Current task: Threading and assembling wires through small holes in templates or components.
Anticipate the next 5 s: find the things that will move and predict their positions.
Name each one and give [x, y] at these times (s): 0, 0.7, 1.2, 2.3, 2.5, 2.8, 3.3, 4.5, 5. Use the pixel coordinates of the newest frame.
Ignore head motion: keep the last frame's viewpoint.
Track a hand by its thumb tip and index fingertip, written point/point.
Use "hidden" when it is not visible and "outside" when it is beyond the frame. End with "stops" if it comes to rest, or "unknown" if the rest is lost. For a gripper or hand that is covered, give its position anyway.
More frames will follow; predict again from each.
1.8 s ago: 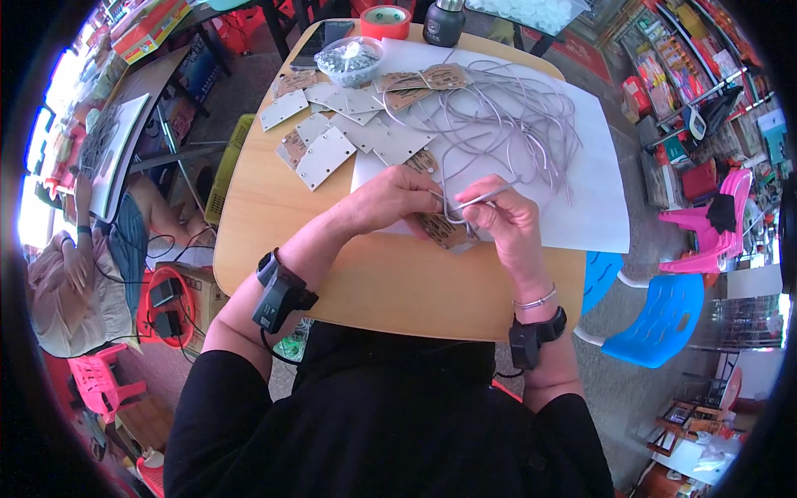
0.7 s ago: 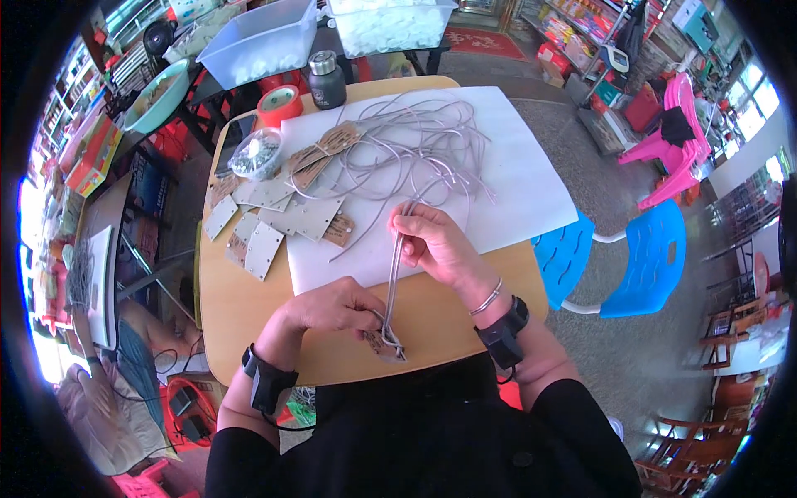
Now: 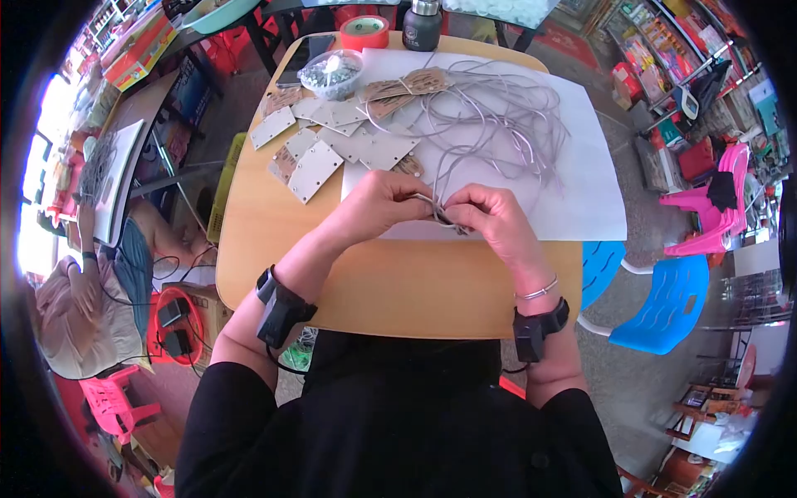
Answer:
brown patterned perforated card pieces: [446, 220] [442, 217] [440, 213] [439, 204] [439, 203] [437, 190] [440, 184] stops
grey lacing cord: [438, 209] [434, 203] [431, 202] [432, 194] [432, 192] [429, 180] stops
left hand: [423, 206]/[431, 203] [422, 207]/[428, 205] [418, 200]/[426, 199] [415, 186]/[429, 182] [415, 183]/[430, 182] [412, 177]/[422, 176] stops
right hand: [453, 207]/[446, 212] [452, 204]/[445, 206] [461, 198]/[454, 200] [476, 197]/[472, 192] [470, 200]/[468, 194] [455, 202]/[467, 196] [463, 203]/[468, 197] [453, 206]/[464, 202] [449, 208]/[464, 207]

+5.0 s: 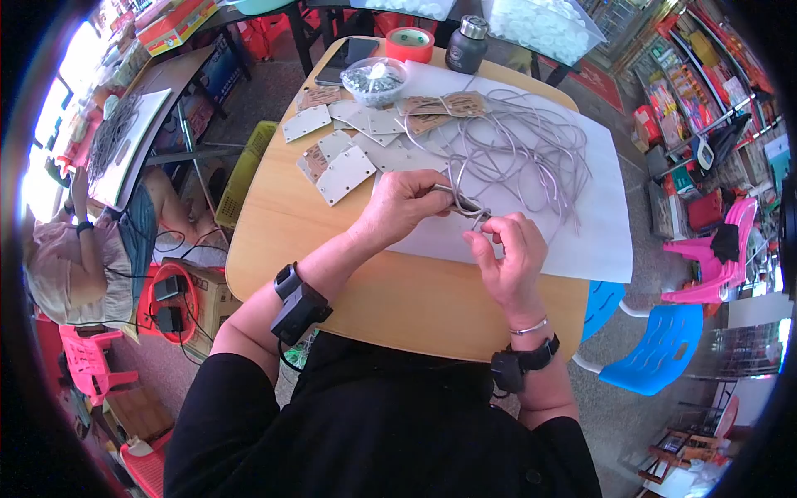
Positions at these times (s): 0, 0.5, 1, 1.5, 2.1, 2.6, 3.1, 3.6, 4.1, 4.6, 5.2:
brown patterned perforated card pieces: [467, 207] [464, 210] [465, 239] [458, 277] [458, 282] [460, 278] [456, 255] [466, 271] [458, 279] [455, 289] [454, 299]
grey lacing cord: [461, 203] [460, 206] [467, 231] [467, 255] [468, 259] [468, 256] [471, 245] [478, 254] [472, 257] [489, 254] [511, 259]
left hand: [443, 197]/[450, 195] [443, 201]/[447, 199] [452, 213]/[460, 218] [456, 249]/[459, 253] [456, 258]/[461, 260] [458, 250]/[461, 256] [461, 235]/[460, 240] [465, 247]/[466, 251] [457, 260]/[458, 263] [450, 270]/[456, 272] [448, 281]/[453, 281]
right hand: [472, 233]/[486, 234] [483, 225]/[490, 226] [508, 232]/[506, 234] [483, 228]/[473, 231] [470, 223]/[470, 224] [484, 217]/[478, 225] [487, 252]/[494, 252] [486, 240]/[486, 251] [485, 227]/[475, 233] [516, 224]/[505, 220] [570, 211]/[544, 203]

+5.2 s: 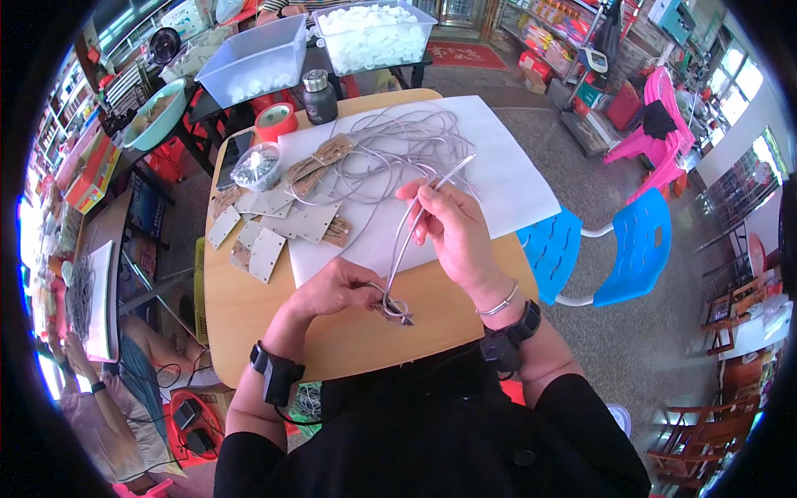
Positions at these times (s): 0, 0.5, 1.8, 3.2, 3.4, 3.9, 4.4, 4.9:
brown patterned perforated card pieces: [394, 310] [394, 313] [377, 252] [366, 257] [376, 258] [372, 252] [365, 255] [374, 250]
grey lacing cord: [398, 255] [400, 262] [370, 235] [362, 241] stops
left hand: [379, 298]/[386, 296] [378, 299]/[386, 298] [359, 237]/[373, 234] [355, 229]/[365, 236] [371, 241]/[371, 230] [366, 242]/[368, 234] [352, 231]/[363, 234] [363, 245]/[367, 239]
right hand: [425, 191]/[403, 197] [447, 174]/[417, 185] [394, 245]/[397, 240] [385, 258]/[394, 256] [390, 254]/[398, 253] [385, 249]/[394, 245] [382, 256]/[391, 254] [384, 257]/[394, 255]

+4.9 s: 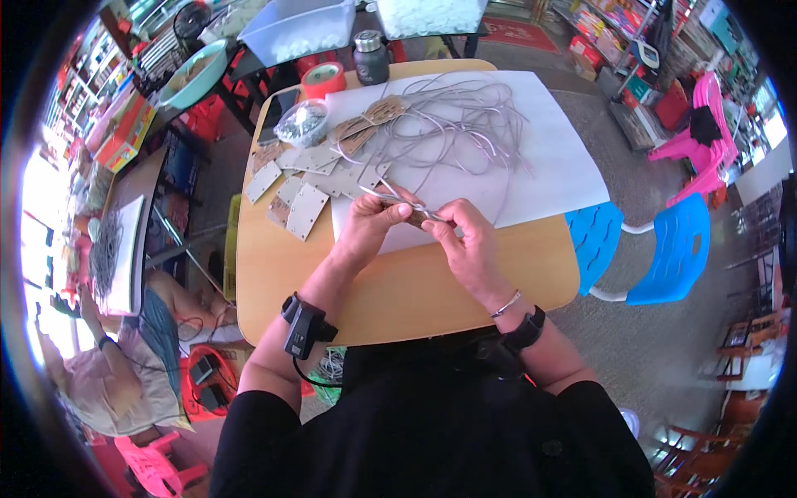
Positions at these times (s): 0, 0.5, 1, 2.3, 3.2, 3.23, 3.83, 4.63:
brown patterned perforated card pieces: [420, 215] [407, 228] [415, 227] [439, 272] [432, 232] [434, 232] [443, 231] [451, 238]
grey lacing cord: [406, 202] [406, 208] [416, 207] [430, 252] [436, 221] [436, 221] [447, 207] [449, 223]
left hand: [408, 209]/[412, 203] [408, 201]/[414, 207] [408, 203]/[420, 200] [426, 257]/[445, 260] [413, 222]/[428, 223] [415, 222]/[429, 224] [422, 222]/[432, 227] [433, 228]/[443, 233]
right hand: [429, 223]/[440, 222] [424, 237]/[439, 238] [430, 237]/[448, 237] [457, 276]/[463, 270] [451, 196]/[447, 200] [453, 195]/[449, 199] [482, 176]/[482, 177] [459, 176]/[453, 173]

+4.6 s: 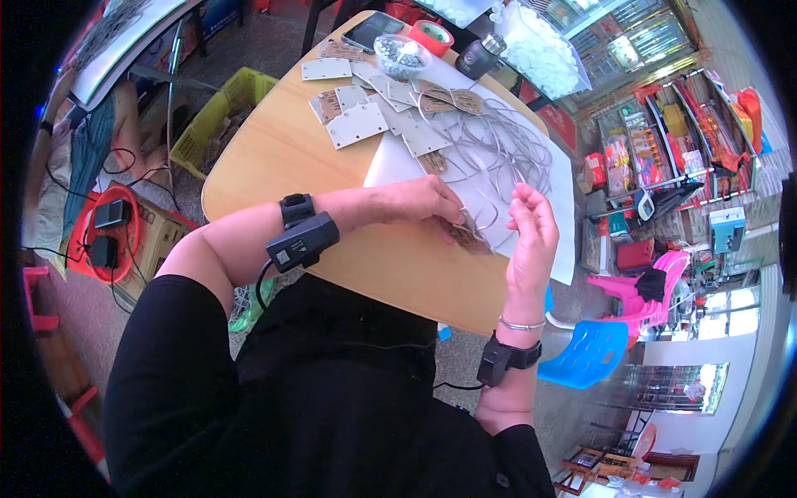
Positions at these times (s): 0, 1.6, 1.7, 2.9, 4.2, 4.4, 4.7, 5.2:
brown patterned perforated card pieces: [468, 237] [458, 268] [458, 268] [475, 219] stops
grey lacing cord: [486, 224] [477, 237] [477, 236] [471, 224] [460, 221] stops
left hand: [461, 219]/[461, 229] [455, 244]/[456, 256] [455, 245]/[455, 257] [464, 198]/[472, 212] stops
right hand: [522, 196]/[517, 191] [544, 171]/[533, 168] [538, 173]/[529, 173] [470, 232]/[474, 241] [459, 226]/[462, 236] [457, 225]/[463, 236] [458, 227]/[463, 238] [465, 217]/[463, 229]

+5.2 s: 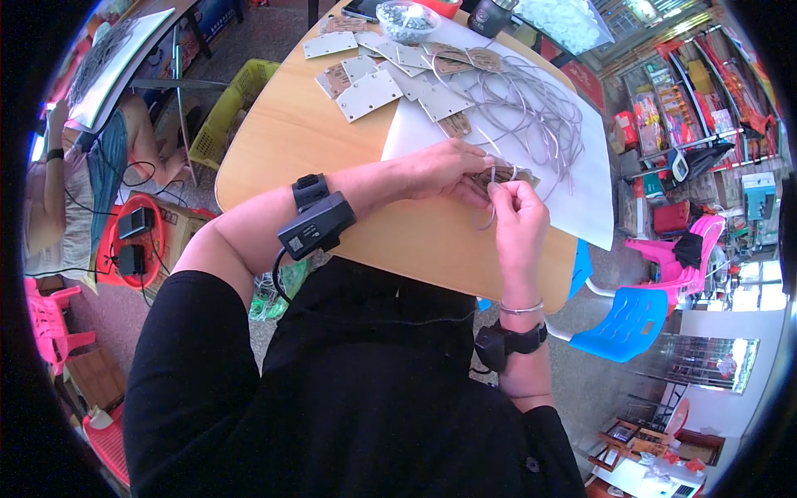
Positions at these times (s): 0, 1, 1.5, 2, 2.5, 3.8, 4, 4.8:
brown patterned perforated card pieces: [506, 178] [517, 184] [507, 219] [505, 222] [508, 225] [494, 236] [493, 237] [489, 240]
grey lacing cord: [493, 186] [517, 192] [508, 206] [513, 214] [501, 213] [492, 218] stops
left hand: [492, 160]/[501, 177] [495, 161]/[494, 174] [498, 193]/[496, 199] [494, 198]/[497, 204] [496, 195]/[502, 196] [493, 201]/[493, 206] stops
right hand: [495, 183]/[494, 195] [582, 224]/[569, 216] [540, 165]/[534, 165] [625, 182]/[616, 169] [520, 210]/[512, 205] [512, 209]/[511, 208] [511, 210]/[509, 210] [505, 211]/[504, 211]

